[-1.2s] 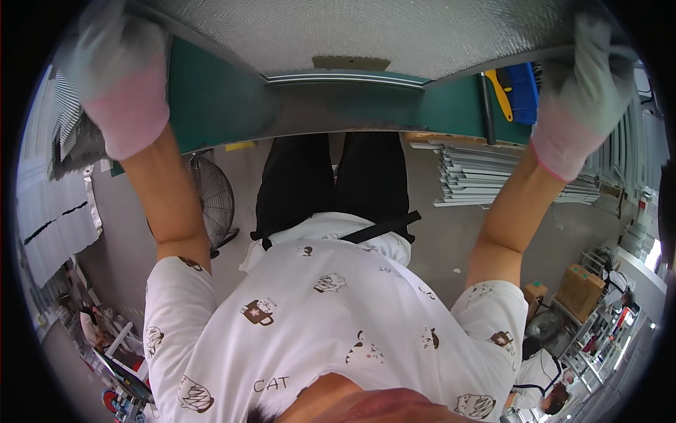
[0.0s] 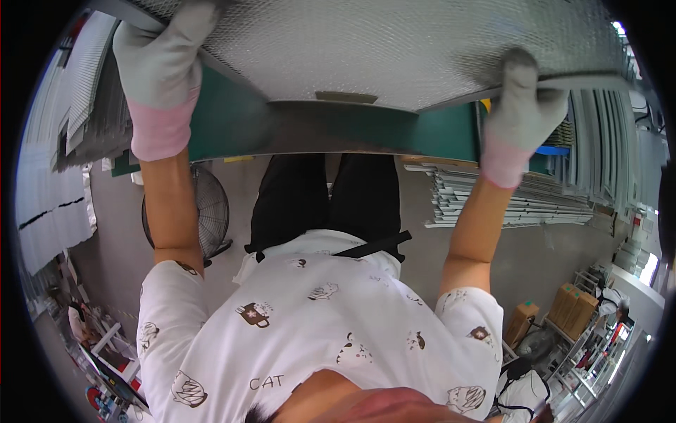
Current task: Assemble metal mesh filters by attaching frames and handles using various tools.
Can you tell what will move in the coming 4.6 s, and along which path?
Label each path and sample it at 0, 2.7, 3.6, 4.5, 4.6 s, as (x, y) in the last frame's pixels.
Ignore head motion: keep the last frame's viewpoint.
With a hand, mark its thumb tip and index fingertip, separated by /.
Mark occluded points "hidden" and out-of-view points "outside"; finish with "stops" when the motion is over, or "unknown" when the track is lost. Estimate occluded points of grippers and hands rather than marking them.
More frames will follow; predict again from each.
framed metal mesh filter: (354, 44) outside outside outside outside
left hand: (188, 21)/outside (207, 8)/outside unknown
right hand: (504, 50)/(518, 44) (559, 8)/outside unknown

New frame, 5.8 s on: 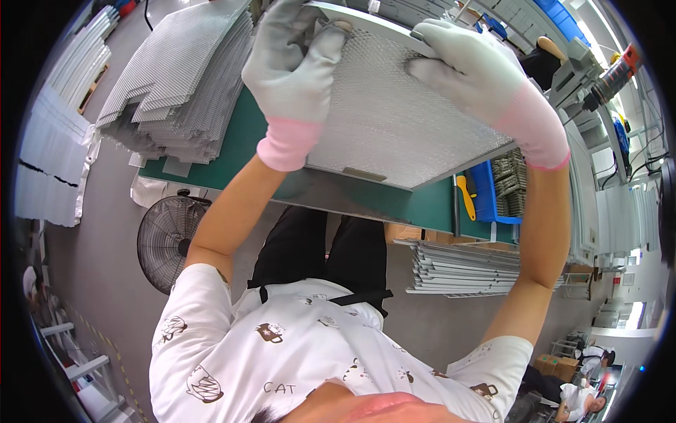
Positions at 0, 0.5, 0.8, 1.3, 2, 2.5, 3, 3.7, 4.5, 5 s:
framed metal mesh filter: (389, 111) (377, 105) (387, 105) (389, 107) (383, 116) (397, 127) (392, 123) (358, 87) (360, 89) (349, 87)
black-handled mallet: (456, 201) (456, 201) (456, 201) (456, 201) (456, 201) (456, 201) (456, 201) (452, 178) (508, 139) (511, 132)
left hand: (345, 19)/outside (313, 10)/outside (312, 18)/(318, 26) (320, 2)/outside (330, 59)/(358, 28) (356, 17)/(351, 4) (288, 52)/(302, 21) (430, 131)/(432, 101) (429, 116)/(432, 88) (428, 119)/(423, 98)
right hand: (412, 65)/(420, 53) (396, 46)/(405, 31) (411, 37)/(400, 26) (439, 59)/(409, 29) (432, 79)/(405, 36) (427, 74)/(419, 58) (409, 65)/(416, 49) (443, 200)/(458, 188) (501, 163)/(498, 153) (527, 160)/(531, 154)

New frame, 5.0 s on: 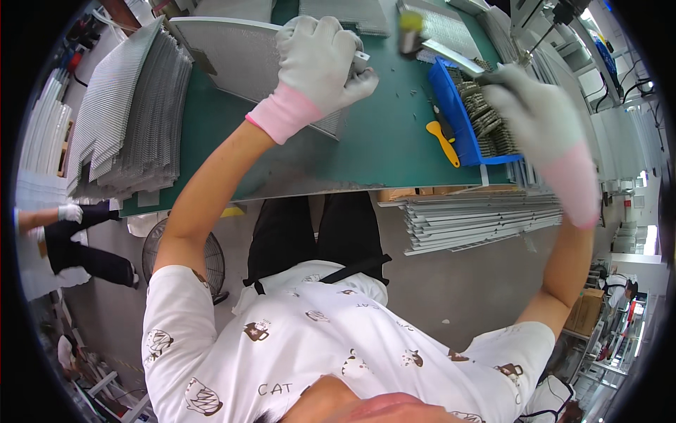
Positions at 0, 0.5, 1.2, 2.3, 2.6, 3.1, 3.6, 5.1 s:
framed metal mesh filter: (264, 69) (258, 68) (266, 168) (301, 79) (297, 79) (294, 75) (274, 101) (351, 198)
black-handled mallet: (454, 57) (437, 70) (429, 138) stops
power screwdriver with screw feeder: (565, 11) (565, 11) hidden (486, 47) (483, 48) (500, 45) (484, 57) (391, 99)
left hand: (364, 71)/(350, 50) (361, 73)/(347, 51) (326, 253)/(287, 245) (411, 126)/(404, 105) (410, 131)/(406, 112) (399, 139)/(411, 97) (390, 191)/(402, 180) (334, 186)/(331, 174)
right hand: (493, 88)/(499, 81) (467, 100)/(476, 108) (499, 91)/(512, 96) (525, 29)/(539, 32) (513, 27)/(527, 28) (501, 6)/(515, 7) (517, 13)/(528, 13) (441, 39)/(448, 26)

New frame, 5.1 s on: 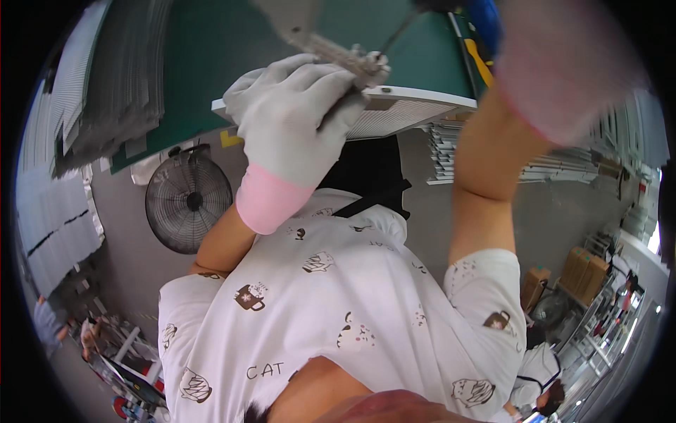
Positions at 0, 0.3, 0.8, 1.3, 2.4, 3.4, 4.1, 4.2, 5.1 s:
framed metal mesh filter: (375, 116) (356, 125) (356, 120) (305, 82) (285, 57) (288, 59) (295, 70) (295, 72) (293, 79)
power screwdriver with screw feeder: (423, 8) (277, 36) (255, 50) hidden hidden hidden hidden hidden hidden
left hand: (352, 101)/(348, 86) (331, 104)/(323, 91) (317, 94)/(302, 79) outside (220, 93)/(212, 94) (365, 106)/(370, 80) (365, 110)/(376, 77) stops

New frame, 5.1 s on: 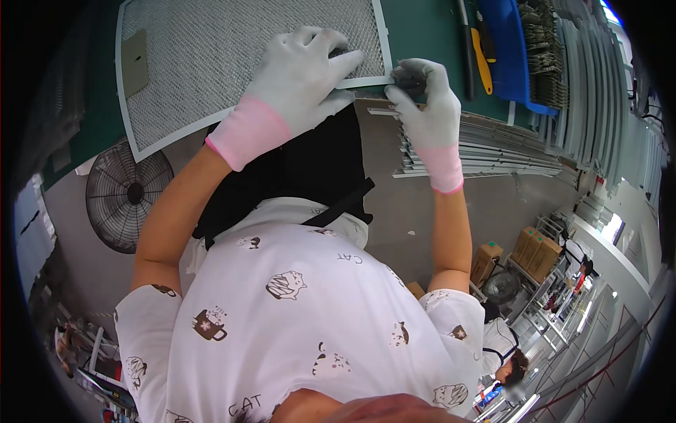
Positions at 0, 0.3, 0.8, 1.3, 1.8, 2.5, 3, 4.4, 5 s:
framed metal mesh filter: (243, 51) (244, 51) (247, 52) (245, 53) (247, 50) (248, 50) (249, 46) (249, 49) (250, 29)
left hand: (340, 92)/(358, 56) (340, 91)/(360, 55) (340, 92)/(360, 57) (339, 94)/(359, 58) (337, 92)/(357, 56) (337, 91)/(356, 55) (341, 92)/(360, 55) (340, 93)/(361, 55) (224, 105)/(191, 67)
right hand: (395, 90)/(405, 68) (396, 87)/(397, 64) (396, 86)/(402, 64) (395, 80)/(405, 61) (410, 67)/(417, 55) (412, 59)/(420, 43) (393, 83)/(399, 64) (385, 74)/(385, 52) (392, 97)/(405, 61)

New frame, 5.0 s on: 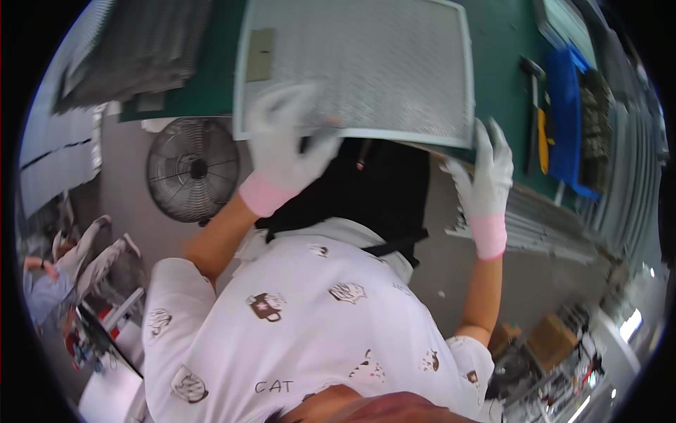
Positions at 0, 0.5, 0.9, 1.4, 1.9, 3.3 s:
framed metal mesh filter: (357, 66) (307, 14) (377, 46) (382, 69) (397, 58) hidden
black-handled mallet: (533, 111) (533, 111) (526, 92) (487, 23) (500, 147) (508, 90)
left hand: (328, 125)/(315, 83) (111, 89)/(123, 75) (279, 128)/(289, 102) (251, 149)/(248, 122) (302, 117)/(310, 126) (76, 64)/(83, 56)
right hand: (460, 158)/(477, 129) (477, 139)/(489, 119) (517, 123)/(532, 112) (485, 47)/(494, 34) (494, 200)/(513, 175) (647, 288)/(646, 284)

